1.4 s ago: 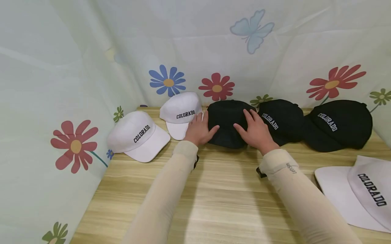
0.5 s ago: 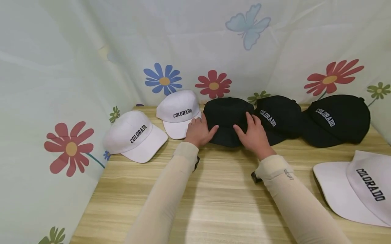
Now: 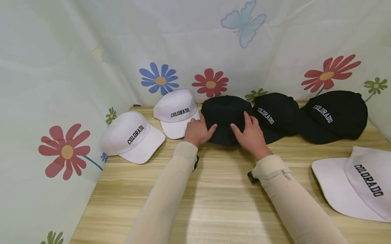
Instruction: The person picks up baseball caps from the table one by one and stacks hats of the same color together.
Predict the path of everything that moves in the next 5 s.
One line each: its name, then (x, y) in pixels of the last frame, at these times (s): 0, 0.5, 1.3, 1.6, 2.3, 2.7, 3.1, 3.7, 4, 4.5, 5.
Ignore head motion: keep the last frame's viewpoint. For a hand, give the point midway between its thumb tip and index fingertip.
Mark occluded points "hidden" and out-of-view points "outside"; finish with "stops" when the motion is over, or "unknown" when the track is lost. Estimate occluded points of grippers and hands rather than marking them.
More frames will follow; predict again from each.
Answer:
plain black cap: (225, 119) (225, 118) (225, 118) (224, 116) (223, 116) (223, 117) (223, 118) (223, 121) (223, 124) (222, 126) (222, 129)
left hand: (211, 120) (211, 118) (211, 119) (211, 118) (210, 120) (210, 122) (209, 123) (207, 126) (206, 128) (205, 131) (203, 133)
right hand: (241, 118) (240, 118) (242, 120) (242, 120) (242, 119) (243, 120) (243, 120) (244, 123) (244, 125) (244, 127) (243, 129)

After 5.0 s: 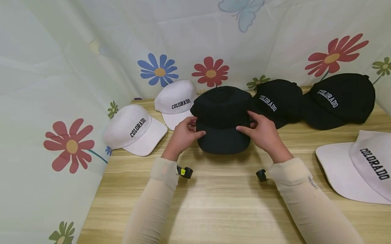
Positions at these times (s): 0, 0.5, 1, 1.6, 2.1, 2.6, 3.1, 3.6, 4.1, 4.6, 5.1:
plain black cap: (222, 119) (220, 122) (218, 127) (215, 132) (210, 137) (205, 143) (200, 147) (195, 152) (191, 154) (192, 157) (191, 159)
left hand: (204, 125) (202, 126) (200, 130) (196, 134) (192, 138) (187, 144) (182, 149) (177, 153) (174, 156) (175, 158) (175, 160)
right hand: (244, 119) (243, 121) (241, 126) (238, 131) (234, 135) (229, 139) (224, 143) (220, 147) (217, 150) (216, 153) (215, 154)

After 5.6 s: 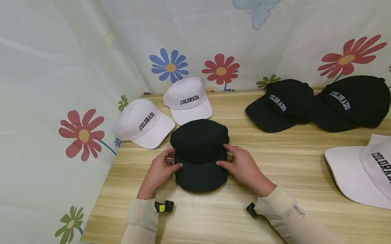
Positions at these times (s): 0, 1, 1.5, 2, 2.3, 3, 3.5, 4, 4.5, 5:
left hand: (183, 156) (184, 157) (180, 152) (182, 142) (190, 133) (210, 121) (226, 116) (238, 112) (250, 111) (259, 108)
right hand: (223, 152) (224, 156) (225, 153) (230, 145) (235, 141) (251, 134) (258, 133) (266, 131) (272, 129) (276, 128)

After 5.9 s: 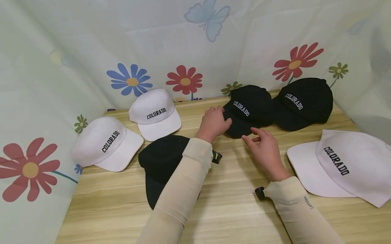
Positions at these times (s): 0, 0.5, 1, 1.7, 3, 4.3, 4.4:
black Colorado cap: (247, 110) (247, 110) (247, 110) (248, 111) (246, 110) (238, 110) (237, 111)
left hand: (229, 115) (228, 117) (230, 118) (230, 114) (226, 114) (216, 114) (214, 115)
right hand: (249, 132) (250, 131) (252, 130) (252, 128) (262, 123) (259, 120) (258, 121)

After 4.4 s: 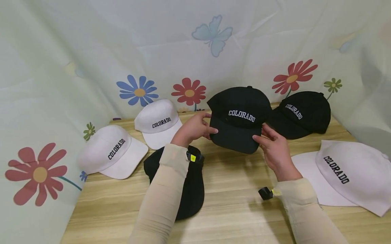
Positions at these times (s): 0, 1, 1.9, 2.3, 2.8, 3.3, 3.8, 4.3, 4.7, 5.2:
black Colorado cap: (239, 119) (228, 122) (215, 128) (209, 132) (203, 138) (195, 141) (186, 146) (178, 151) (173, 154) (171, 156)
left hand: (217, 123) (207, 129) (194, 137) (189, 142) (183, 147) (176, 151) (167, 157) (160, 162) (155, 165) (152, 168)
right hand: (259, 129) (250, 132) (239, 137) (234, 140) (228, 145) (220, 148) (211, 152) (204, 154) (199, 156) (196, 159)

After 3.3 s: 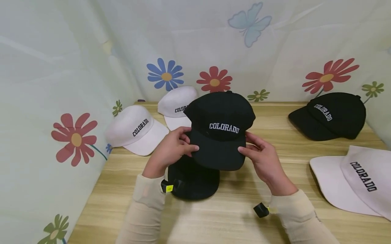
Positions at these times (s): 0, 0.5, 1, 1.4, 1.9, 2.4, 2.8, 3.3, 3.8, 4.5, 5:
black Colorado cap: (219, 129) (209, 133) (202, 137) (196, 140) (194, 141) (193, 150) (192, 155) (190, 160) stops
left hand: (199, 137) (189, 142) (182, 146) (177, 148) (174, 151) (175, 158) (173, 162) (173, 171) (174, 170) (177, 172) (193, 175)
right hand: (243, 140) (233, 142) (225, 144) (221, 145) (217, 147) (217, 156) (215, 160) (214, 166) (216, 169) (219, 168) (225, 165)

